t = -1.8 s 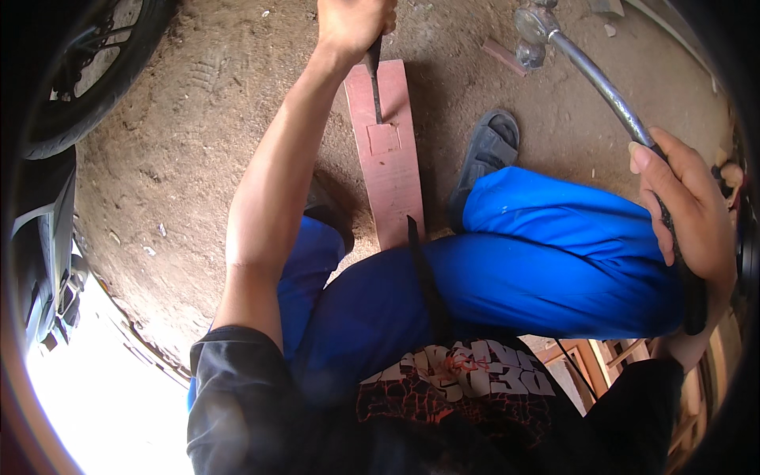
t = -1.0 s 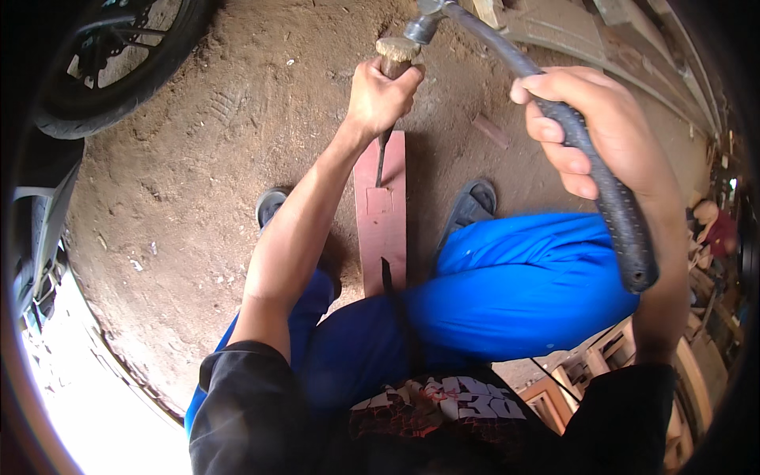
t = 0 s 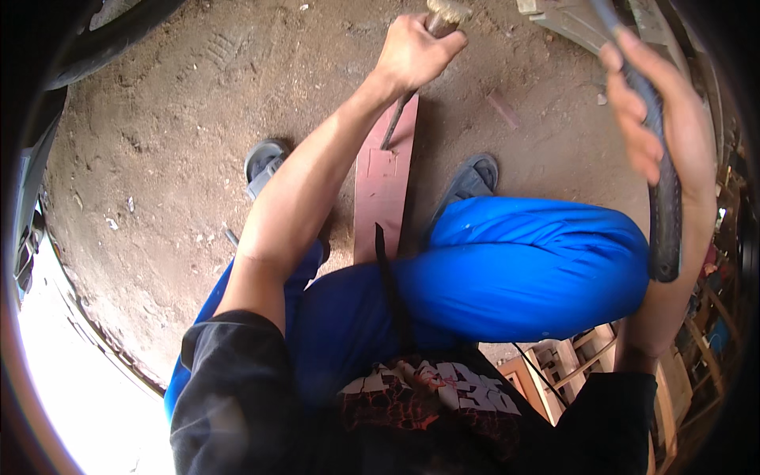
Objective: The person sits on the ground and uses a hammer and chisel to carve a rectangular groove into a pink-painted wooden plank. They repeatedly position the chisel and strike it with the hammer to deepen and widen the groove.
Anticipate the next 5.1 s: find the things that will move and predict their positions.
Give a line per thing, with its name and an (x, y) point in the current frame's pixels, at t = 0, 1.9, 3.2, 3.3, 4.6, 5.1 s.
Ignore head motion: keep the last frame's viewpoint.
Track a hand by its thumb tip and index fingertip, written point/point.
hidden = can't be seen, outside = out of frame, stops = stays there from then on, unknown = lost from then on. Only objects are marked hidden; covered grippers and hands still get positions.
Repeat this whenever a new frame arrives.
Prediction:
ball-peen hammer with black grip: (632, 69) (610, 80) (576, 201) (577, 203) (630, 147) (596, 121)
chisel with wooden handle: (408, 91) (402, 97) (389, 87) (390, 88) (401, 96) (404, 97)
left hand: (456, 40)/(442, 43) (453, 34)/(437, 49) (426, 25)/(409, 36) (427, 26)/(411, 37) (449, 47)/(434, 62) (454, 53)/(438, 62)
right hand: (618, 26)/(604, 51) (577, 22)/(569, 54) (571, 215)/(579, 228) (572, 215)/(580, 229) (631, 200)/(608, 148) (617, 158)/(588, 146)

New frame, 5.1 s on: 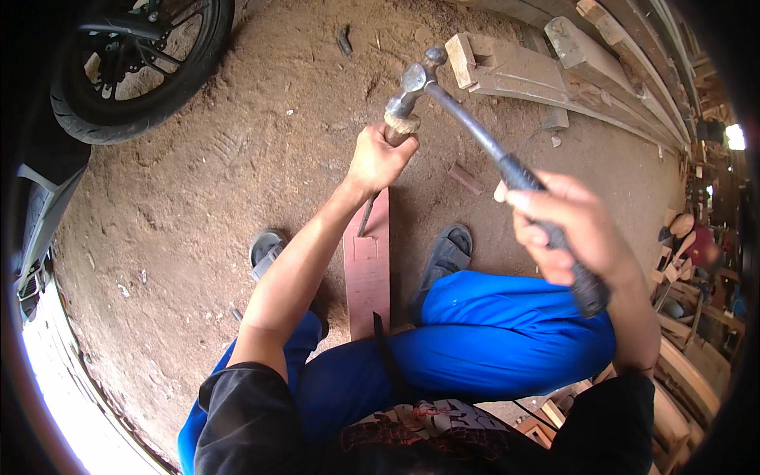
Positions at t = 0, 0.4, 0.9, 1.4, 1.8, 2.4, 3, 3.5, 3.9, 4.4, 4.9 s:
ball-peen hammer with black grip: (508, 164) (595, 97) (576, 99) (556, 108) (522, 137) (505, 137) (520, 132) (495, 146) (552, 101) (593, 127) (586, 114)
left hand: (413, 140)/(402, 150) (411, 139)/(398, 149) (404, 134)/(394, 145) (409, 136)/(399, 142) (403, 130)/(392, 138) (398, 133)/(389, 141) (408, 135)/(399, 141) (406, 136)/(395, 143) (415, 135)/(404, 143) (413, 138)/(403, 145) (408, 133)/(396, 145)
right hand: (530, 185)/(510, 186) (596, 120)/(557, 127) (582, 112)/(549, 128) (566, 120)/(538, 142) (538, 136)/(523, 164) (517, 145)/(509, 167) (539, 141)/(525, 168) (508, 154)/(512, 182) (543, 108)/(543, 155) (582, 88)/(564, 131) (576, 109)/(561, 130)

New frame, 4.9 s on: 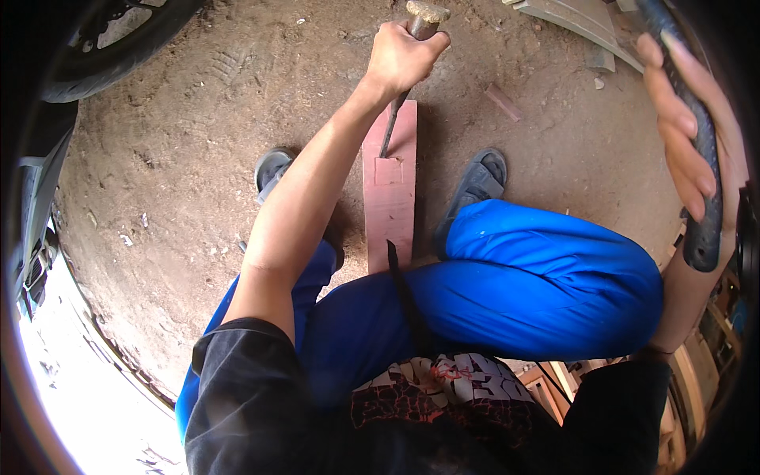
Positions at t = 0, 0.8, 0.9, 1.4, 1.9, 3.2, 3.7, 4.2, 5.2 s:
ball-peen hammer with black grip: (673, 53) (591, 43) (562, 60) (660, 93) (630, 107) (677, 104) (622, 28) (542, 47) (640, 34)
chisel with wooden handle: (401, 93) (399, 95) (396, 97) (379, 64) (379, 95) (385, 98) (385, 103) (391, 102) (399, 88)
left hand: (444, 40)/(428, 53) (442, 42)/(426, 56) (440, 43)/(424, 57) (420, 7)/(410, 22) (416, 34)/(404, 55) (423, 36)/(411, 53) (424, 42)/(411, 55) (430, 43)/(415, 52) (442, 23)/(428, 39)
right hand: (664, 43)/(644, 60) (582, 47)/(584, 85) (569, 69)/(574, 106) (675, 117)/(653, 135) (647, 131)/(633, 155) (666, 77)/(642, 112) (648, 33)/(626, 69) (561, 51)/(556, 105) (661, 63)/(624, 79)

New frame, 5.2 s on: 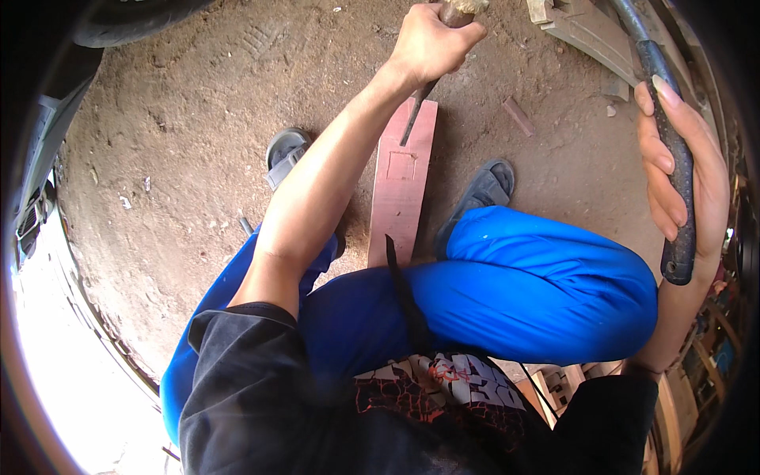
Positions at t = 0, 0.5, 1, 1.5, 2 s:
ball-peen hammer with black grip: (652, 57) (619, 73) (620, 74) (613, 70) (616, 56)
chisel with wooden handle: (426, 83) (418, 92) (413, 92) (412, 94) (415, 98)
left hand: (475, 30)/(460, 42) (464, 39)/(454, 50) (451, 36)/(441, 46) (454, 38)/(442, 52) (461, 45)/(448, 48)
right hand: (668, 83)/(635, 95) (636, 100)/(612, 123) (633, 99)/(612, 124) (625, 92)/(607, 118) (641, 69)/(627, 98)

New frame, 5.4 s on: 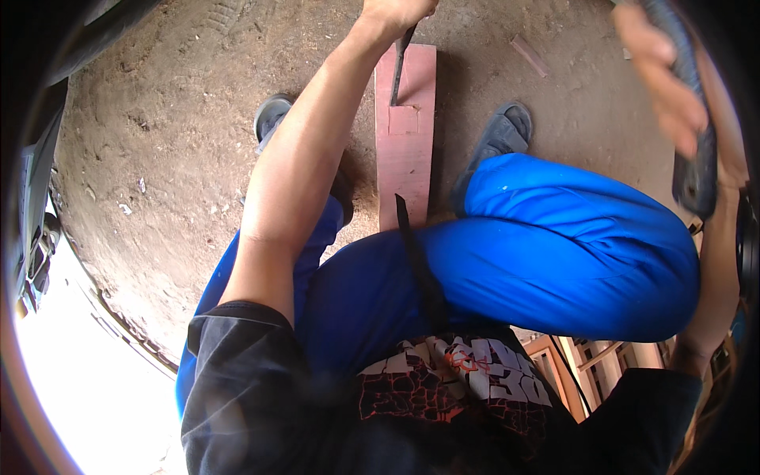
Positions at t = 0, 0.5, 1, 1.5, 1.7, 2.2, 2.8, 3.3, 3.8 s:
ball-peen hammer with black grip: (679, 47) (676, 59) (630, 61) (601, 65) (590, 117) (595, 126) (592, 138) (603, 146) (610, 160)
chisel with wooden handle: (404, 39) (401, 38) (398, 36) (348, 10) (338, 6) (338, 57) (341, 55) (336, 12) outside
pink wooden plank: (404, 141) (404, 141) (404, 141) (404, 141) (404, 141) (406, 143) (402, 142) (397, 119) (446, 4)
left hand: outside outside outside outside (407, 8)/(393, 7) (419, 75)/(424, 44) (379, 94)/(427, 82) (373, 73)/(408, 53) outside

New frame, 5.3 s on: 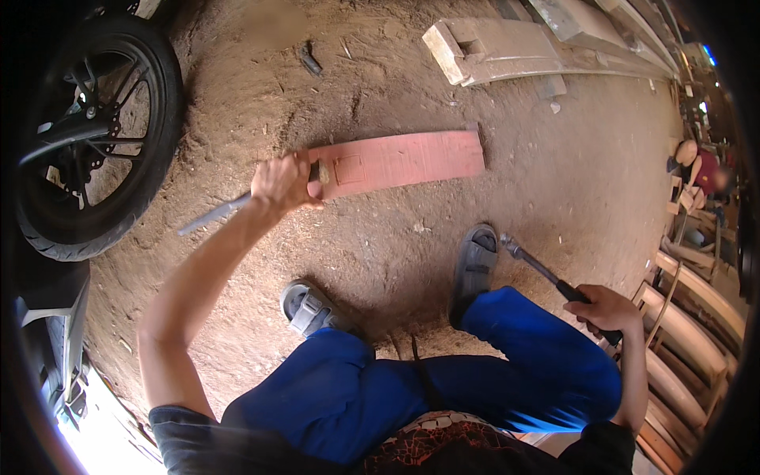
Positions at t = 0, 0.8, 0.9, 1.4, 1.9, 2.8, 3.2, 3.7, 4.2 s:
ball-peen hammer with black grip: (563, 287) (556, 270) (554, 273) (561, 274) (534, 217) (508, 239) (562, 330) (555, 332) (514, 319)
chisel with wooden handle: (252, 197) (298, 206) (301, 202) (307, 194) (310, 192) (351, 192) (292, 136) (301, 228) (324, 269)
pink wooden plank: (392, 162) (401, 179) (403, 182) (404, 182) (408, 178) (416, 183) (403, 192) stops
left hand: (319, 205)/(298, 154) (358, 220)/(356, 176) (360, 218)/(361, 172) (346, 211)/(356, 186) (343, 215)/(356, 193) (355, 209)/(365, 189) (331, 134)/(324, 141) (275, 220)/(278, 230) (322, 310)/(316, 298)
right hand: (569, 306)/(581, 313) (567, 296)/(580, 300) (564, 295)/(577, 300) (564, 293)/(576, 304) (558, 270)/(553, 288) (491, 446)/(495, 370) (525, 463)/(534, 374) (555, 375)/(535, 364) (502, 367)/(501, 354)

